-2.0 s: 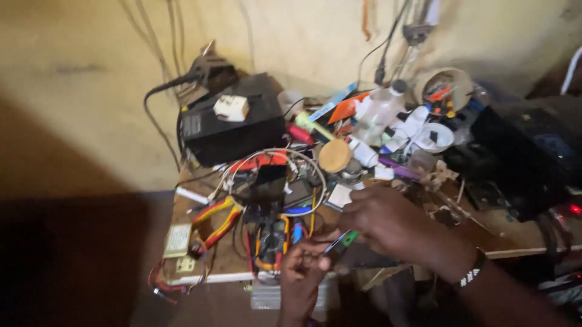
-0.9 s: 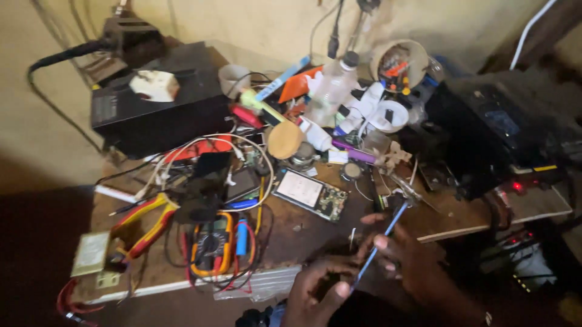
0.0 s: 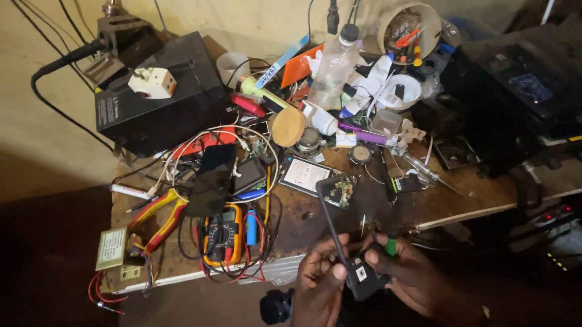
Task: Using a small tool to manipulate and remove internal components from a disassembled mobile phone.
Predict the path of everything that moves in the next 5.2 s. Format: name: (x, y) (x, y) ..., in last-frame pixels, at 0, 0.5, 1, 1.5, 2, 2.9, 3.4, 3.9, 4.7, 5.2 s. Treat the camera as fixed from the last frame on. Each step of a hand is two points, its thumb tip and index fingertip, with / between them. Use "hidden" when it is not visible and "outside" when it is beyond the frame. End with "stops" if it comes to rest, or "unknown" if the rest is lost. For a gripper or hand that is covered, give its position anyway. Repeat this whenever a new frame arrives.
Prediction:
dark blue phone frame: (351, 240) (349, 242) (349, 243) (346, 248) (348, 247) (338, 261) (343, 260) (337, 260) (333, 282) (337, 266)
small green screwdriver: (390, 247) (388, 254) (385, 265) (382, 267) (388, 253) (370, 273) (387, 261) (378, 269) (380, 283) (382, 271)
left hand: (342, 268)/(343, 239) (340, 271)/(343, 262) (329, 264)/(336, 272) (319, 255)/(329, 273) (347, 284)/(346, 265) (309, 256)/(324, 285) (339, 287)/(343, 279) (322, 265)/(332, 274) (314, 292)/(335, 293) (319, 265)/(333, 273)
right hand: (367, 253)/(367, 257) (362, 258)/(358, 262) (356, 267)/(360, 272) (354, 269)/(357, 269) (362, 259)/(350, 257) (342, 280)/(333, 279) (362, 266)/(356, 272) (349, 273)/(355, 278) (355, 294)/(343, 296) (355, 276)/(352, 277)

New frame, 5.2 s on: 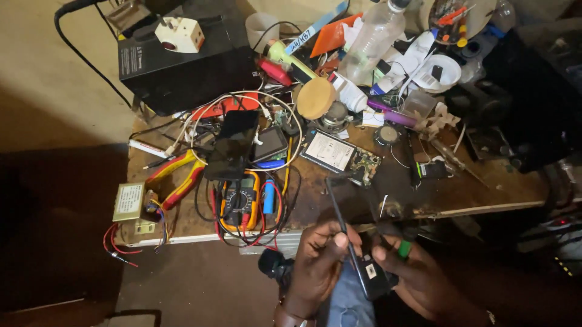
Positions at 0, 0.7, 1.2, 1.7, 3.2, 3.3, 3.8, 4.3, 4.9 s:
dark blue phone frame: (360, 238) (360, 241) (362, 237) (357, 239) (356, 245) (359, 245) (374, 241) (361, 242) (351, 242)
small green screwdriver: (404, 249) (402, 247) (402, 246) (400, 257) (399, 266) (404, 263) (418, 246) (407, 248) (398, 263)
left hand: (345, 234)/(357, 244) (328, 224)/(363, 236) (356, 237)/(371, 243) (330, 224)/(356, 257) (317, 225)/(342, 257) (327, 224)/(350, 254) (377, 270)/(370, 213) (342, 232)/(347, 225) (306, 217)/(330, 240)
right hand: (375, 250)/(370, 252) (375, 253)/(358, 246) (378, 245)/(353, 236) (368, 254)/(365, 262) (366, 261)/(352, 252) (373, 257)/(364, 254) (393, 247)/(374, 237) (377, 245)/(371, 253) (364, 258)/(371, 269)

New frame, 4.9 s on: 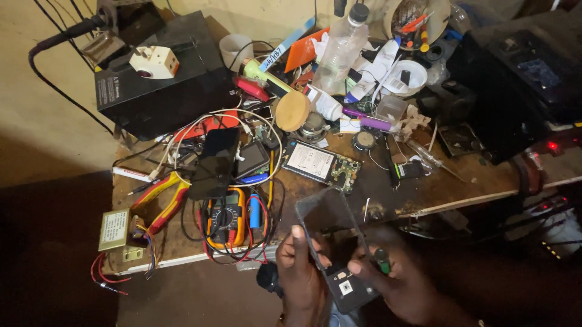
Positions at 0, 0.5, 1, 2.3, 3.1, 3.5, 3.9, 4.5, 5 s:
dark blue phone frame: (338, 250) (347, 257) (345, 243) (389, 246) (389, 245) (396, 245) (390, 244) (401, 245) (386, 241)
small green screwdriver: (385, 266) (391, 260) (392, 249) (429, 250) (431, 259) (438, 255) (434, 257) (444, 250) (422, 259)
left hand: (292, 229)/(318, 249) (325, 243)/(333, 254) (348, 259)/(350, 244) (405, 276)/(402, 271) (405, 274)/(399, 278) (411, 274)/(406, 278) (402, 270)/(407, 273) (419, 278)/(415, 278) (400, 268)/(402, 279)
right hand: (351, 264)/(360, 274) (361, 260)/(362, 272) (377, 234)/(353, 246) (401, 229)/(395, 258) (396, 238)/(384, 249) (406, 227)/(394, 257) (390, 239)/(378, 237) (411, 223)/(401, 259) (387, 243)/(371, 239)

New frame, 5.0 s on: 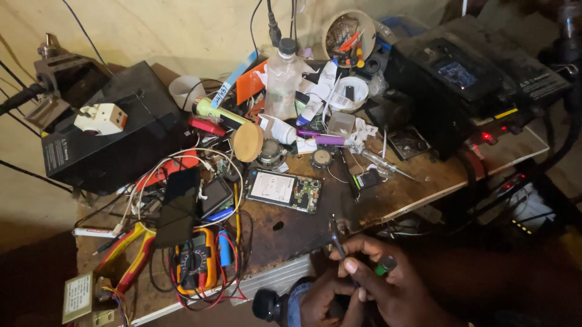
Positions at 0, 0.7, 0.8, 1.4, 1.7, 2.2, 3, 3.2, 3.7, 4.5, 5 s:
dark blue phone frame: (346, 258) (353, 260) (354, 260) (346, 267) (349, 273) (334, 264) (336, 264) (336, 264) (333, 267) (338, 265) (338, 267)
small green screwdriver: (383, 268) (396, 259) (398, 258) (382, 271) (385, 261) (367, 281) (364, 294) (364, 298) (358, 308) (366, 302) (376, 300)
left hand: (359, 284)/(363, 294) (375, 283)/(379, 295) (377, 285)/(379, 294) (360, 290)/(365, 290) (346, 295)/(352, 283) (330, 288)/(316, 246) (321, 277)/(317, 247) (319, 277)/(317, 251) (308, 270)/(316, 258) (314, 274)/(315, 263) (327, 288)/(322, 256)
right hand: (348, 259)/(335, 257) (366, 240)/(362, 269) (368, 237)/(365, 272) (347, 262)/(331, 258) (343, 262)/(338, 264) (333, 284)/(330, 293) (326, 290)/(321, 303) (326, 291)/(326, 308) (323, 300)/(308, 298) (329, 295)/(317, 294) (338, 296)/(322, 282)

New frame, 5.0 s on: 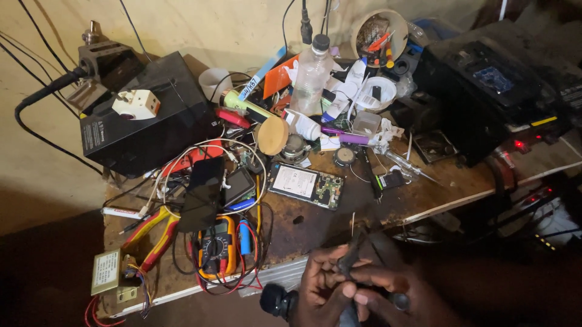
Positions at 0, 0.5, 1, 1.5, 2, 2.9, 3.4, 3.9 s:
small green screwdriver: (398, 301) (388, 312) (390, 303) (400, 304) (392, 311) (389, 301) (401, 282) (385, 286)
left hand: (350, 284)/(344, 254) (332, 268)/(337, 264) (330, 269)/(337, 262) (346, 294)/(344, 244) (336, 284)/(341, 260) (318, 264)/(332, 271) (298, 257)/(319, 288) (344, 272)/(352, 272)
right hand: (360, 294)/(343, 280) (346, 301)/(322, 296) (351, 295)/(333, 288) (356, 307)/(334, 289) (350, 312)/(329, 304) (354, 311)/(316, 300) (355, 289)/(340, 283) (347, 281)/(353, 295)

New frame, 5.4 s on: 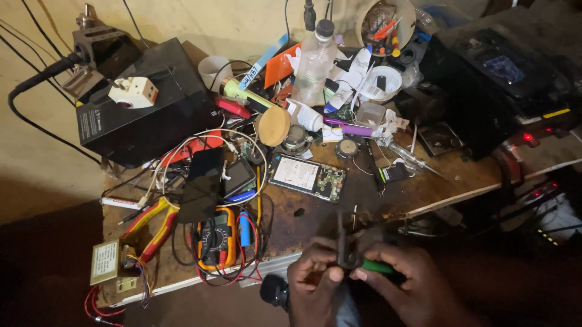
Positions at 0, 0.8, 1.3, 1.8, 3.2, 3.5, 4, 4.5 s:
dark blue phone frame: (353, 247) (385, 252) (387, 241) (345, 239) (322, 246) (312, 248) (316, 257) (322, 252)
small green screwdriver: (376, 267) (363, 282) (367, 271) (440, 195) (385, 267) (381, 273) (389, 274) (389, 264)
left hand: (338, 269)/(340, 263) (330, 261)/(325, 281) (341, 265)/(349, 259) (285, 245)/(290, 247) (333, 258)/(331, 253) (329, 264)/(326, 263) (344, 273)/(346, 268) (355, 269)/(357, 267)
right hand: (356, 275)/(357, 275) (359, 283)/(350, 280) (369, 275)/(355, 258) (434, 203)/(414, 199) (365, 277)/(362, 271) (360, 283)/(361, 279) (364, 281)/(377, 280) (359, 272)/(386, 279)

